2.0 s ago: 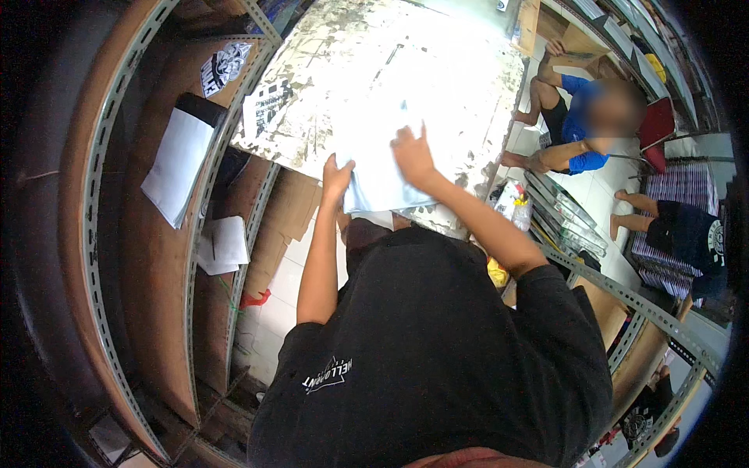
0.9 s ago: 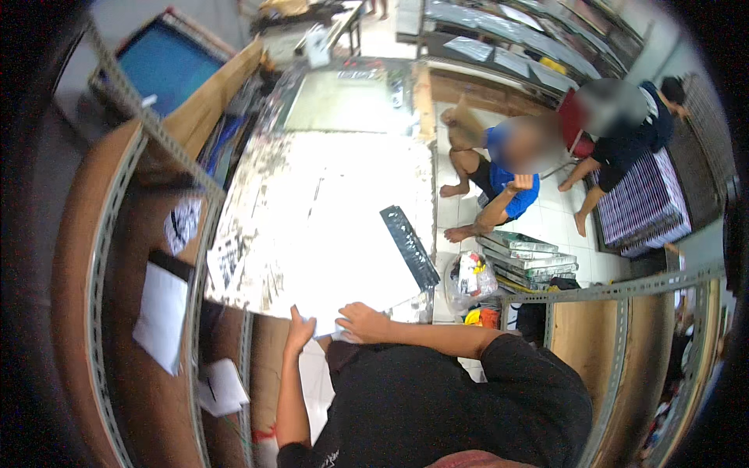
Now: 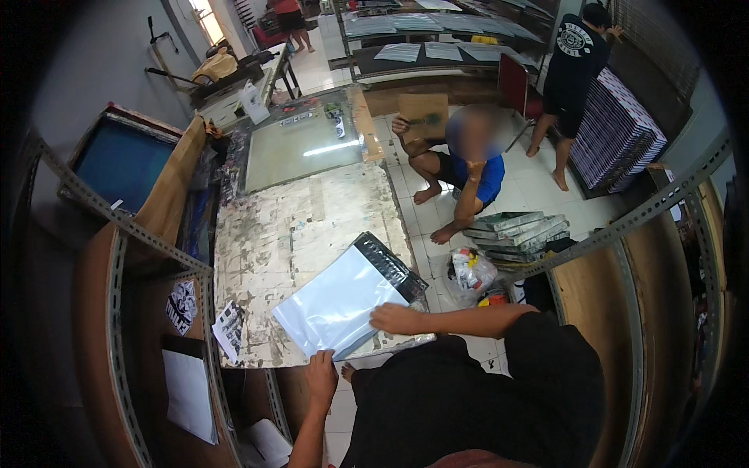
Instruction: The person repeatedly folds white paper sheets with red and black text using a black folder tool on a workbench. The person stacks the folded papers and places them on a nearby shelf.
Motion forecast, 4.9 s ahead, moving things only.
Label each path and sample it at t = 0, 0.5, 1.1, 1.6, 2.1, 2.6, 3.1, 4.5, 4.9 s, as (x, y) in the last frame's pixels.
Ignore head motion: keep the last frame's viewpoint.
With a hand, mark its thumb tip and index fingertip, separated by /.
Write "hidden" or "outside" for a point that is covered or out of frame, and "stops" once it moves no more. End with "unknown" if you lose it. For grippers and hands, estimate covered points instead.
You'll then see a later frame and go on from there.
stack of white plastic mailer bags with black flaps: (345, 298) (354, 297) (354, 298) (360, 306) (362, 311) (355, 311) (356, 308) (348, 269) (336, 278)
left hand: (330, 363)/(332, 352) (329, 366)/(331, 353) (333, 361)/(327, 353) (326, 358)/(316, 343) (321, 349)/(318, 342) (316, 339)/(304, 325) (351, 342)/(336, 311) (371, 312)/(330, 292) (377, 312)/(324, 296)
right hand: (384, 327)/(375, 321) (401, 308)/(401, 303) (408, 307)/(405, 303) (401, 289)/(395, 282) (398, 275)/(392, 267) (393, 310)/(368, 293) (387, 309)/(371, 294) (342, 317)/(350, 255) (361, 334)/(349, 253)

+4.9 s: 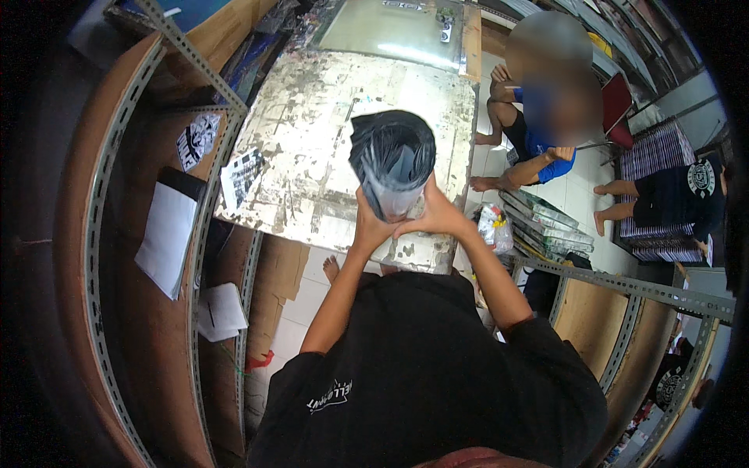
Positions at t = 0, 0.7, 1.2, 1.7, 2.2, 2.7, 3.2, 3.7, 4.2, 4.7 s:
stack of white plastic mailer bags with black flaps: (393, 166) (405, 185) (411, 172) (404, 188) (404, 195) (448, 188) (428, 203) (462, 180) (377, 185) (376, 188)
left hand: (412, 221)/(365, 179) (408, 235)/(373, 177) (412, 234)/(371, 177) (412, 245)/(376, 178) (421, 248)/(386, 183) (418, 224)/(394, 179) (415, 227)/(396, 189) (410, 199)/(409, 176) (363, 163)/(362, 155) (367, 155)/(367, 146)
right hand: (396, 236)/(423, 147) (351, 205)/(324, 113) (364, 156)/(359, 54) (370, 216)/(351, 131) (369, 204)/(362, 119) (477, 138)/(472, 77) (445, 167)/(435, 97) (454, 197)/(467, 189) (389, 217)/(388, 219) (375, 198)/(386, 201)

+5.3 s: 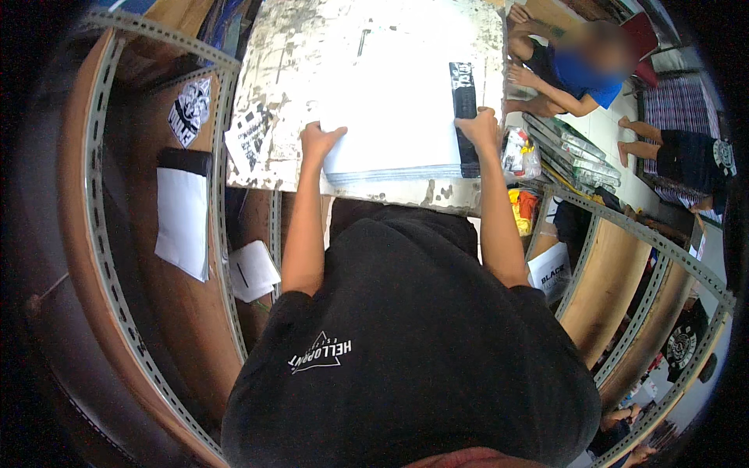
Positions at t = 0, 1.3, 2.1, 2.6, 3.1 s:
stack of white plastic mailer bags with black flaps: (398, 123) (384, 74) (353, 63) (324, 65) (324, 65)
left hand: (343, 130)/(311, 127) (319, 112)/(300, 101) (300, 73)/(297, 76) (201, 224)/(195, 232) (199, 236)/(199, 240)
right hand: (458, 122)/(480, 114) (449, 82)/(457, 79) (402, 37)/(420, 33) (292, 101)/(288, 90) (198, 156)/(206, 139)

